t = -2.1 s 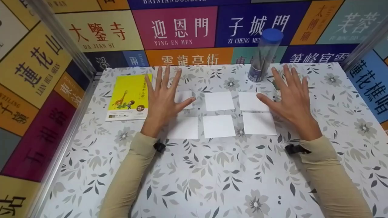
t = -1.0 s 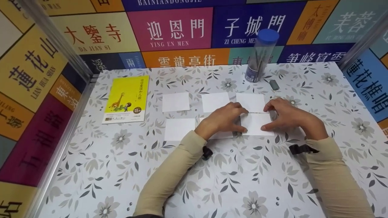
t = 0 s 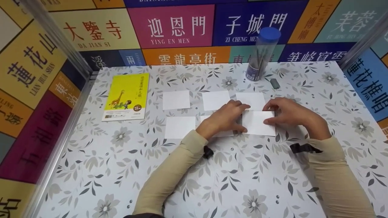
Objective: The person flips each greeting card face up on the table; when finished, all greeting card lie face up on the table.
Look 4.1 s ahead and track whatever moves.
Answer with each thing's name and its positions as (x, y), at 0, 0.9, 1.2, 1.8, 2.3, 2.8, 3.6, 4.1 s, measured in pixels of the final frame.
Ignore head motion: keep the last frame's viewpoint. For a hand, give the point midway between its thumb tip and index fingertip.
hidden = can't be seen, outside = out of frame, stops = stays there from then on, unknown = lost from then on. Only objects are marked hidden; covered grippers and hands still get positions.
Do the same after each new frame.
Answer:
white greeting card with red calligraphy: (259, 123) (257, 125) (259, 123) (249, 124) (253, 118) (255, 124) (256, 126) (251, 126)
left hand: (252, 116) (259, 112) (258, 109) (251, 106) (246, 108) (249, 114) (249, 120) (241, 112)
right hand: (268, 114) (263, 103) (264, 103) (265, 107) (259, 101) (262, 114) (259, 110) (253, 108)

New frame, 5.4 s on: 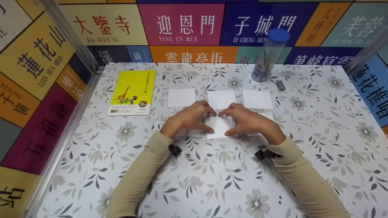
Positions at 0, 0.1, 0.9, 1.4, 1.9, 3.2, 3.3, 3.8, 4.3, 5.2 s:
white greeting card with red calligraphy: (221, 126) (221, 126) (221, 126) (225, 119) (228, 114) (224, 118) (224, 120) (224, 126) (223, 124) (224, 121)
left hand: (218, 121) (219, 121) (220, 121) (224, 108) (225, 98) (218, 107) (218, 110) (215, 117) (215, 114) (209, 105)
right hand: (226, 122) (226, 122) (225, 120) (228, 109) (232, 97) (234, 108) (234, 111) (234, 118) (234, 116) (215, 113)

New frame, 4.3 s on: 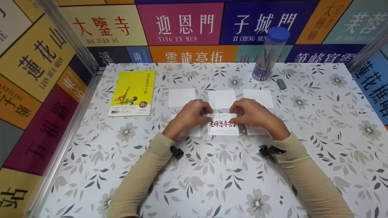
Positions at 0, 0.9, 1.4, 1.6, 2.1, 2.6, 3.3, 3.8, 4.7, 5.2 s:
greeting card with pink carnations: (189, 130) (189, 130) (189, 130) (189, 130) (184, 123) (184, 123) (183, 117) (186, 122) (181, 121) (182, 122)
left hand: (215, 114) (209, 105) (191, 107) (184, 111) (183, 120) (183, 120) (182, 109) (185, 103) (178, 113) (180, 106)
right hand: (235, 116) (215, 113) (195, 118) (193, 118) (193, 122) (193, 121) (189, 107) (189, 109) (198, 115) (201, 112)

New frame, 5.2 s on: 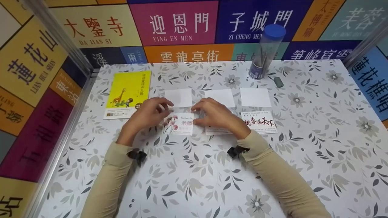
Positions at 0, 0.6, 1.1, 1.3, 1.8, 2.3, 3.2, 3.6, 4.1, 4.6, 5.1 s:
greeting card with plum blossoms: (255, 97) (255, 97) (255, 97) (255, 97) (255, 97) (258, 94) (257, 85) (257, 95) (256, 97) (261, 96) (261, 96)
left hand: (176, 107) (209, 99) (244, 94) (247, 95) (251, 95) (258, 84) (248, 90) (248, 94) (245, 94) (214, 95) (207, 92)
right hand: (198, 113) (262, 87) (271, 93) (270, 92) (270, 93) (259, 94) (268, 82) (268, 94) (265, 94) (242, 93) (230, 99)

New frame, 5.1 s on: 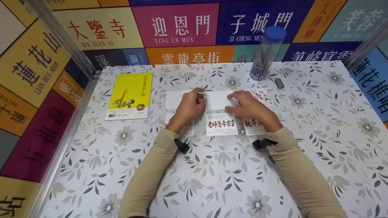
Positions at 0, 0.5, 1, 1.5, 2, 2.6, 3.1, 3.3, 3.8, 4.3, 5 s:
white greeting card with red calligraphy: (219, 99) (222, 98) (226, 84) (223, 85) (220, 92) (220, 99) stops
left hand: (208, 93) (213, 88) (215, 86) (213, 92) (208, 90) (209, 94) (211, 95) (209, 90) (177, 93) (174, 95) (172, 89)
right hand: (231, 100) (230, 101) (236, 84) (236, 78) (233, 92) (231, 100) (231, 99) (229, 97) (200, 102) (192, 105) (192, 105)

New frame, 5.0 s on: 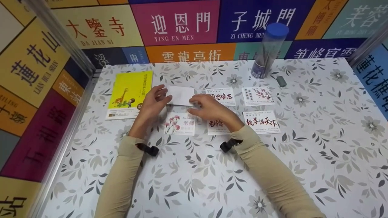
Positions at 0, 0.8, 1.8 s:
greeting card with sunflowers: (180, 96) (189, 90) (180, 97)
left hand: (172, 88) (191, 91) (176, 97)
right hand: (193, 104) (196, 86) (193, 107)

